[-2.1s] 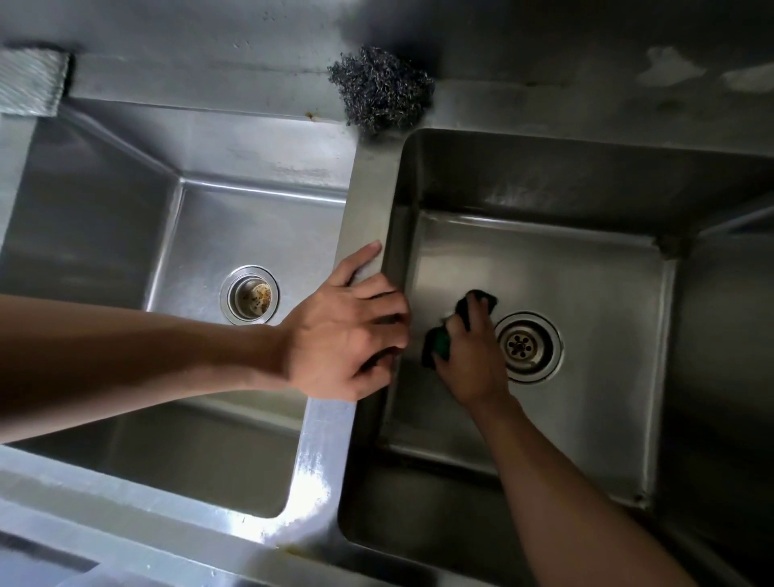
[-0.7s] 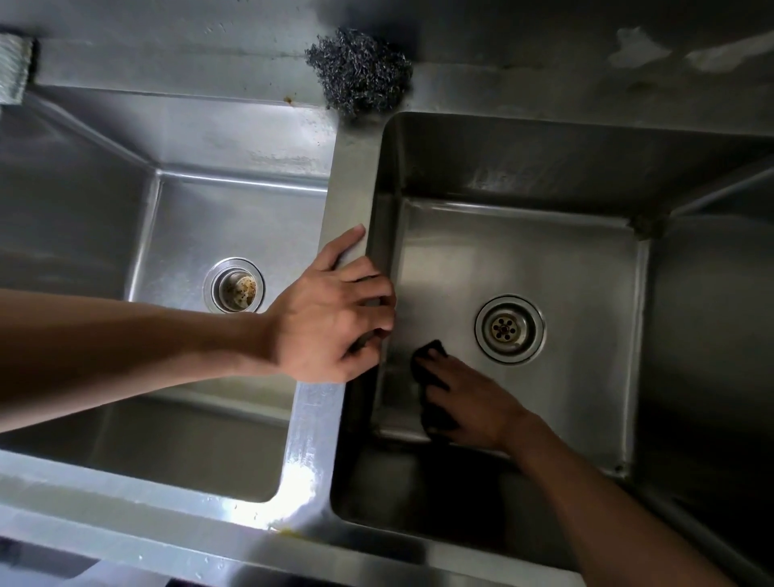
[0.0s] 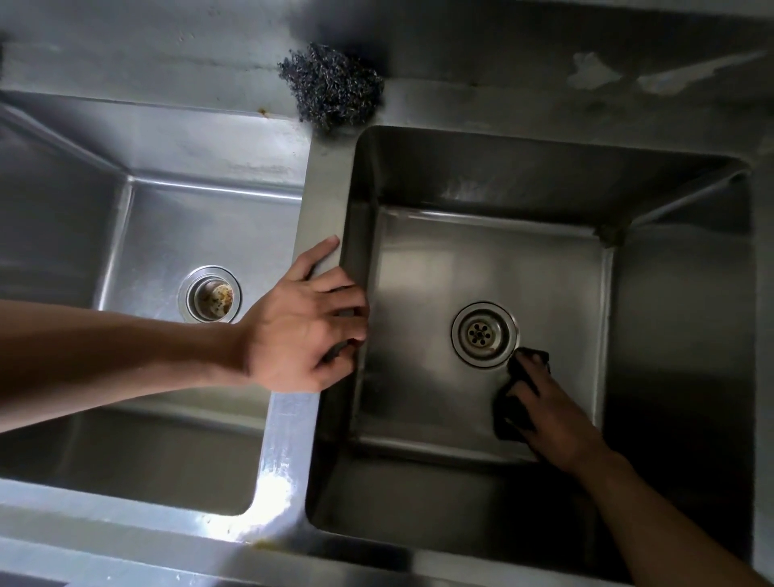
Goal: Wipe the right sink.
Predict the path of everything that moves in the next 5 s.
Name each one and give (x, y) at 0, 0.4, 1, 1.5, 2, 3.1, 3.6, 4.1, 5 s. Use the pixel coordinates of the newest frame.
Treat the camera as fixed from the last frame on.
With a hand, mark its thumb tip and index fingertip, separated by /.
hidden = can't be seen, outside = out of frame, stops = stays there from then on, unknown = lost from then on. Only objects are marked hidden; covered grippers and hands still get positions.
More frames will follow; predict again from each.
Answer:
green cloth rag: (516, 397) (516, 352) (500, 371) (409, 271) (371, 236) (371, 242) (362, 269) (356, 311) (344, 395)
right hand: (515, 426)/(513, 395) (498, 352)/(509, 336) (497, 391)/(493, 360) (397, 261)/(408, 239) (360, 203)/(362, 191) (367, 233)/(363, 225) (347, 268)/(355, 255) (344, 316)/(350, 292) (337, 386)/(333, 371)

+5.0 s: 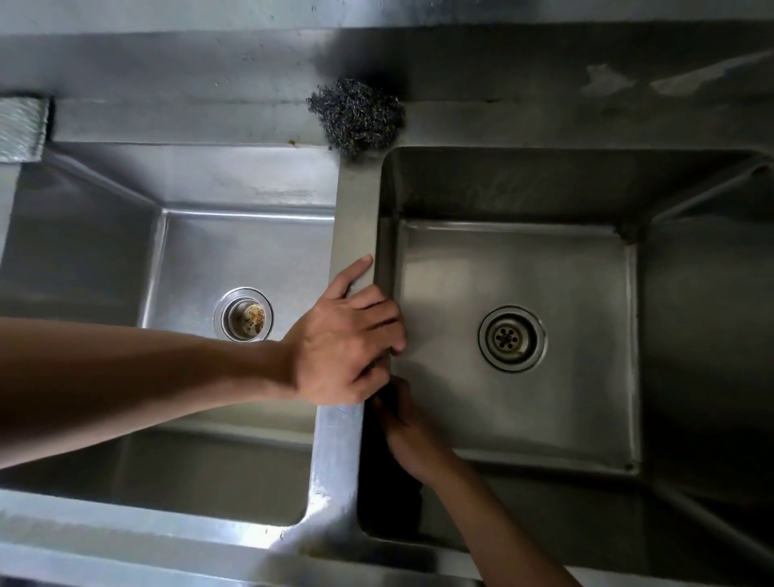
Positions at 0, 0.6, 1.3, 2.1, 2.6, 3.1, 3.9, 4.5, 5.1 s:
green cloth rag: (382, 405) (382, 418) (412, 486) (426, 495) (430, 501) (449, 499) (539, 492) (589, 518) (632, 515)
left hand: (378, 359)/(391, 346) (378, 358)/(386, 351) (381, 359)/(383, 352) (380, 356)/(381, 354) (381, 356)/(379, 355) (380, 357)/(380, 355) (381, 359)/(378, 355) (381, 356)/(378, 356) (380, 357)/(389, 347)
right hand: (375, 397)/(370, 383) (369, 417)/(373, 404) (377, 498)/(372, 477) (393, 509)/(389, 509) (410, 510)/(401, 508) (426, 505)/(421, 495) (510, 500)/(507, 495) (566, 526)/(567, 526) (603, 514)/(610, 522)

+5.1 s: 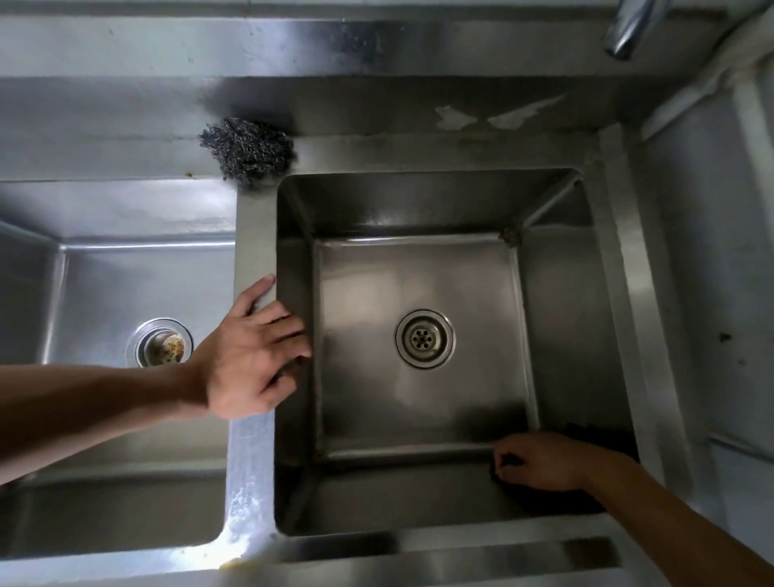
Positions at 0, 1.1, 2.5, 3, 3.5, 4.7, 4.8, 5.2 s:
green cloth rag: (520, 472) (536, 473) (586, 455) (591, 424) (585, 398) (583, 350) (576, 331) (575, 300)
left hand: (289, 365)/(299, 355) (554, 467)/(545, 448) (609, 475)/(573, 421) (586, 445)/(579, 399) (583, 414)/(575, 368) (579, 352)/(572, 327) (572, 335)/(567, 309) (570, 302)/(568, 276)
right hand: (499, 476)/(505, 482) (646, 423)/(657, 387) (663, 406)/(678, 368) stops

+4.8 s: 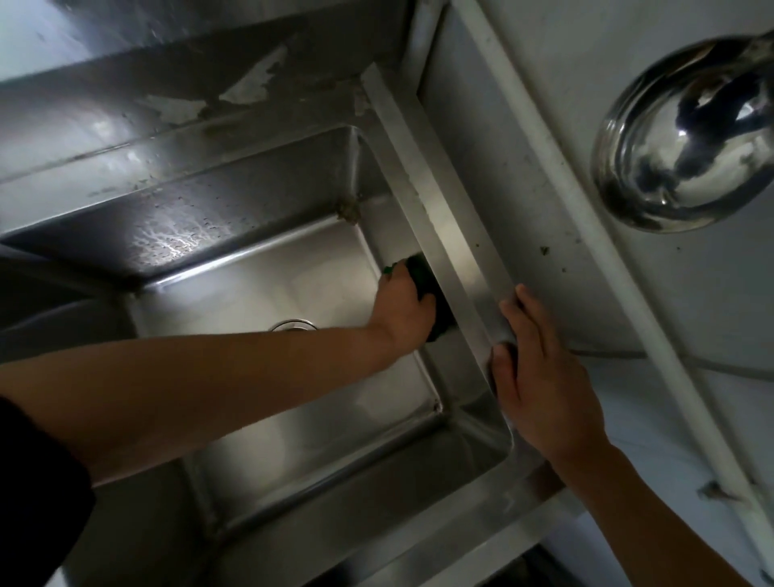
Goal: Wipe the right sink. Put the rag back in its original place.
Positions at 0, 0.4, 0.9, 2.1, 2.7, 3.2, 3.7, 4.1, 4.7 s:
green cloth rag: (422, 293) (410, 261) (399, 247) (406, 256) (385, 223) (347, 237) (242, 308) hidden hidden
left hand: (417, 299)/(410, 273) (403, 267)/(398, 239) (392, 260)/(389, 240) (399, 263)/(396, 221) (378, 226)/(374, 189) (337, 248)/(348, 191) (68, 263)/(79, 193) unknown
right hand: (499, 344)/(506, 303) (499, 346)/(506, 302) (500, 341)/(505, 302) (499, 344)/(505, 304) (497, 344)/(506, 300) (499, 350)/(507, 308) (327, 288)/(376, 197) unknown

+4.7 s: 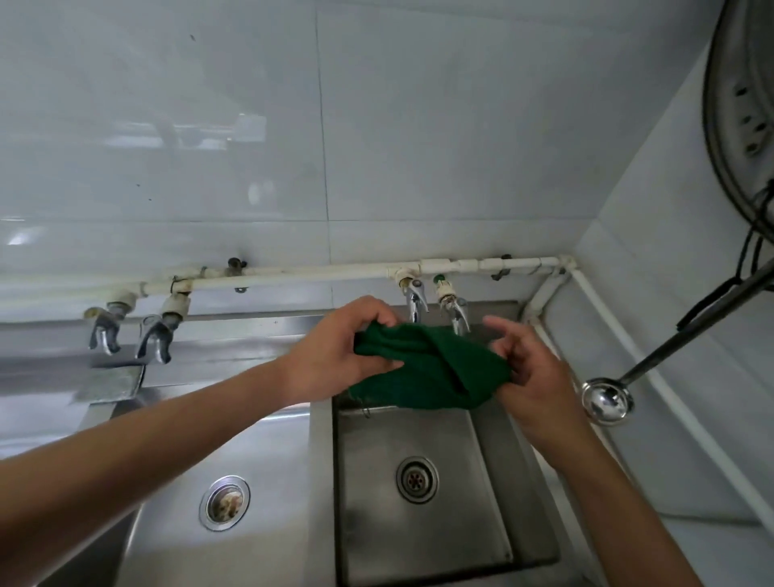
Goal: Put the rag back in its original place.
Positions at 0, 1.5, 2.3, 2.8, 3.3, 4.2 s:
green cloth rag: (426, 368) (325, 347) outside hidden hidden hidden
left hand: (397, 364)/(393, 338) (244, 336)/(247, 332) outside unknown
right hand: (475, 379)/(479, 330) (391, 336)/(388, 325) outside unknown

